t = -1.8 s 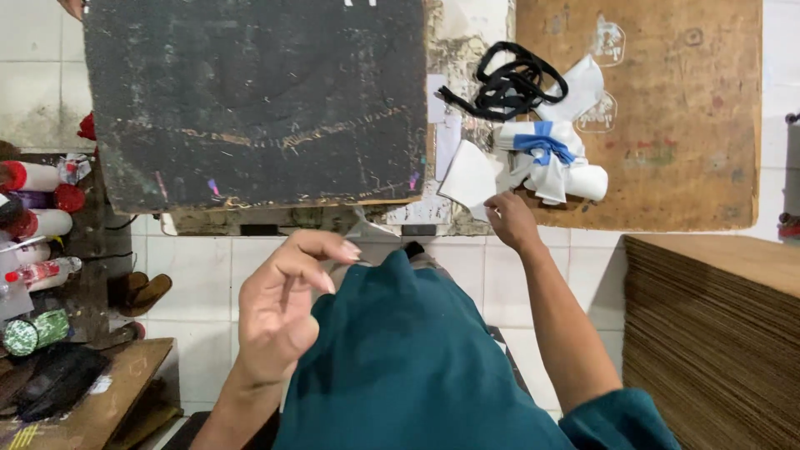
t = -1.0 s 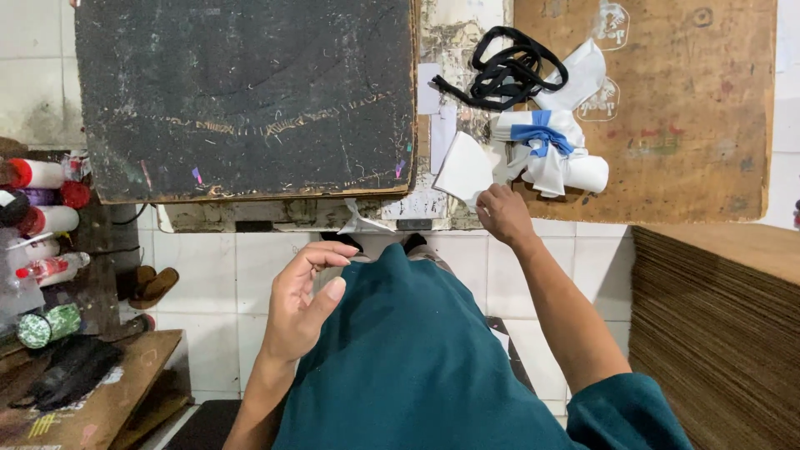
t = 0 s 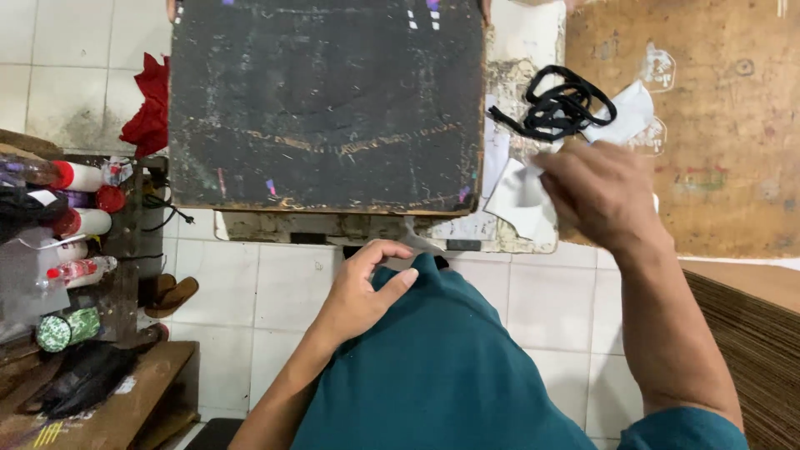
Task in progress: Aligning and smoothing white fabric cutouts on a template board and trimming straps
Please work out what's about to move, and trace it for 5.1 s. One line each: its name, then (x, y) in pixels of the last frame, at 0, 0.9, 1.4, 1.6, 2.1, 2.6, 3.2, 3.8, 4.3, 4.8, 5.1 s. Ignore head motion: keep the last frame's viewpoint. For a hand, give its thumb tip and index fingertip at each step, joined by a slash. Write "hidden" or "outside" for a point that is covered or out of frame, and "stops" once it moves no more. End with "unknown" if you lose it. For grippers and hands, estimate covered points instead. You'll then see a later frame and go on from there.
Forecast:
white semicircular fabric cutout: (530, 185) (307, 182) (306, 65) (316, 109) (316, 137) (315, 152) (319, 155) (319, 153) (322, 157) stops
left hand: (411, 272)/(410, 256) (255, 204)/(267, 210) (227, 92)/(233, 96) (254, 136)/(257, 142) (250, 165)/(256, 160) (248, 182)/(252, 182) (246, 191)/(243, 192) (295, 223)/(278, 176) (272, 214)/(241, 172) (250, 206)/(221, 165) (239, 172)/(195, 135)
right hand: (536, 173)/(539, 164) (365, 164)/(367, 161) (401, 105)/(400, 107) (384, 145)/(388, 143) (381, 182)/(383, 176) (379, 193)/(379, 189) (381, 197)/(384, 194) (301, 222)/(305, 175) (333, 204)/(362, 162) (362, 227)/(389, 184) (362, 226)/(388, 182)

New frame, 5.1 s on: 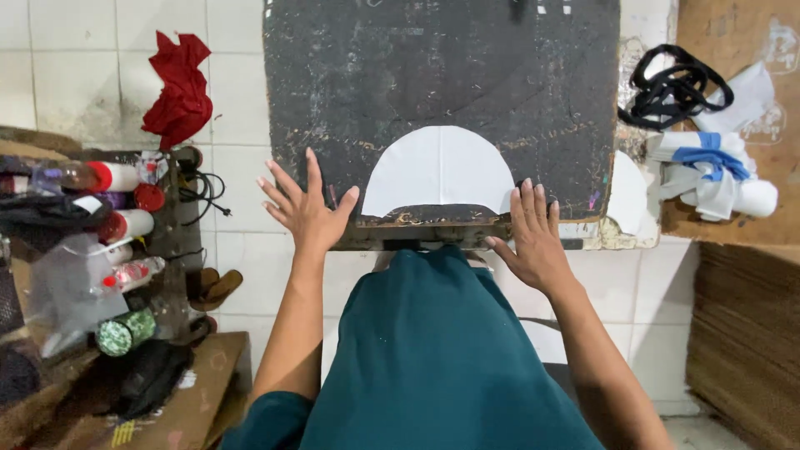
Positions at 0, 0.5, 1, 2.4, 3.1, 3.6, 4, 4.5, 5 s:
left hand: (358, 192)/(308, 153) (350, 197)/(295, 151) (318, 186)/(291, 153) (439, 288)/(436, 295) (456, 311)/(443, 314) (465, 303)/(450, 305) (464, 300)/(449, 298) (461, 303)/(445, 302) (461, 297)/(446, 292)
right hand: (487, 242)/(513, 193) (485, 244)/(511, 192) (486, 243)/(513, 190) (651, 235)/(647, 226) (629, 232)/(636, 227) (625, 232)/(631, 226) (625, 233)/(631, 228) (623, 237)/(632, 228) (651, 207)/(653, 208)

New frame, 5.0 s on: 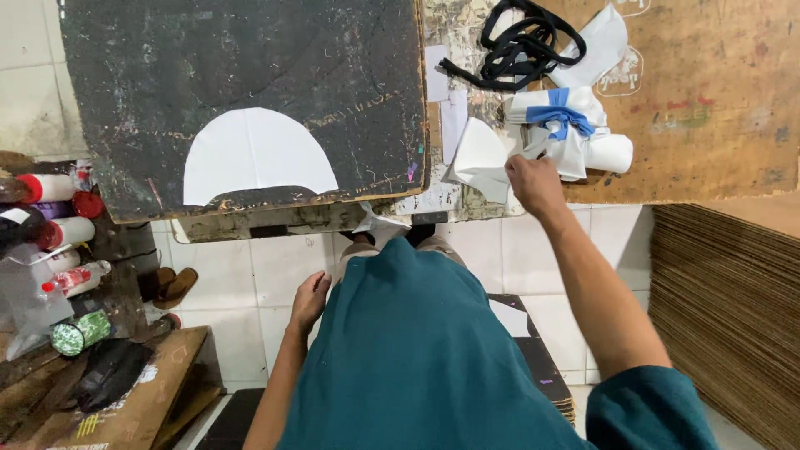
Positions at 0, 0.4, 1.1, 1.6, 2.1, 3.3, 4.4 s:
white semicircular fabric cutout: (482, 155) (501, 136) (101, 156) (104, 143) (169, 34) outside outside
left hand: (329, 275)/(324, 271) (316, 245)/(315, 227) (170, 238)/(127, 153) (156, 179)/(169, 174) (99, 58)/(106, 57) (141, 21)/(142, 20) (233, 34)/outside
right hand: (508, 169)/(511, 170) (519, 134)/(515, 125) (185, 203)/(191, 192) (128, 139)/(141, 134) (278, 7)/(279, 4) (301, 13)/(302, 8) (237, 39)/outside

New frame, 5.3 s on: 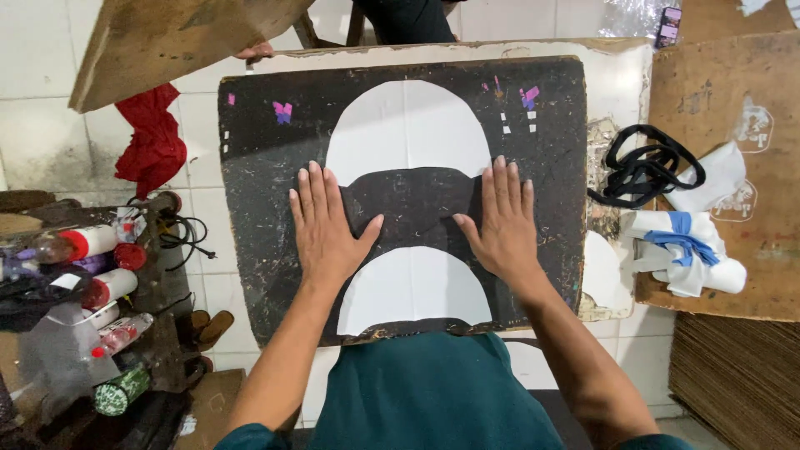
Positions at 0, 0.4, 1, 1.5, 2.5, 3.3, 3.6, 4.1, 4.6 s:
left hand: (383, 221)/(328, 171) (332, 183)/(317, 179) (329, 180)/(323, 182) (327, 184)/(323, 182) (361, 205)/(327, 174) (361, 213)/(321, 178) (361, 217)/(322, 184) (299, 342)/(295, 327) (499, 394)/(504, 396)
right hand: (454, 217)/(487, 170) (398, 211)/(419, 155) (494, 177)/(505, 172) (487, 168)/(492, 174) (468, 199)/(489, 165) (399, 241)/(388, 182) (393, 244)/(391, 199) (668, 319)/(676, 309) (612, 317)/(613, 309)

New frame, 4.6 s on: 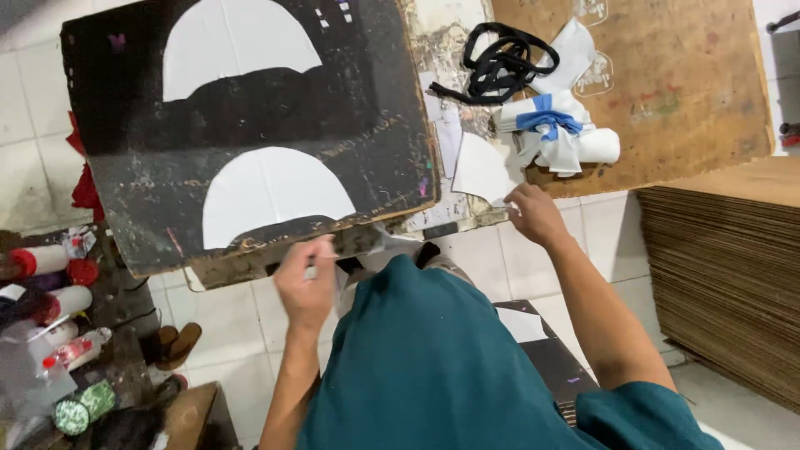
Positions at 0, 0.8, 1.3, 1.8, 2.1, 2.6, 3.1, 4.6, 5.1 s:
white semicircular fabric cutout: (481, 169) (481, 169) (481, 169) (478, 167) (489, 168) (472, 167) (196, 272) (261, 136) (254, 150)
left hand: (325, 239)/(333, 243) (381, 284)/(385, 274) (398, 288)/(399, 279) (406, 292)/(407, 282) (410, 289)/(410, 279) (356, 291)/(357, 273) (227, 294)/(190, 215) (173, 174)/(177, 164) (192, 195)/(194, 187)
right hand: (508, 211)/(506, 201) (493, 213)/(501, 197) (493, 213)/(501, 197) (497, 194)/(501, 191) (512, 156)/(516, 157) (475, 137)/(479, 127) (201, 256)/(204, 260) (330, 90)/(345, 98) (337, 153)/(340, 155)

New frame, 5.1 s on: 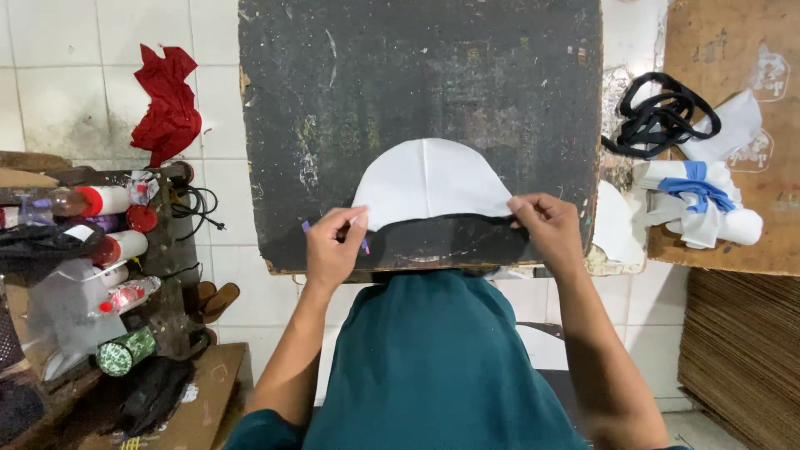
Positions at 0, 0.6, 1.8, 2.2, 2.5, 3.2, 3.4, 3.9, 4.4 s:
white semicircular fabric cutout: (428, 180) (425, 208) (427, 208) (423, 208) (435, 209) (426, 210) stops
left hand: (367, 220)/(368, 210) (359, 245)/(363, 244) (413, 264)/(401, 221) (397, 288)/(360, 246) (433, 233)/(409, 184) (500, 308)/(504, 262) (487, 295)/(485, 261) (429, 257)/(376, 245) (447, 251)/(391, 241)
right hand: (516, 202)/(515, 203) (496, 253)/(496, 245) (409, 256)/(405, 209) (446, 248)/(459, 205) (505, 295)/(517, 252) (626, 296)/(629, 274) (630, 277)/(631, 262) (617, 269)/(627, 255) (621, 265)/(629, 254)

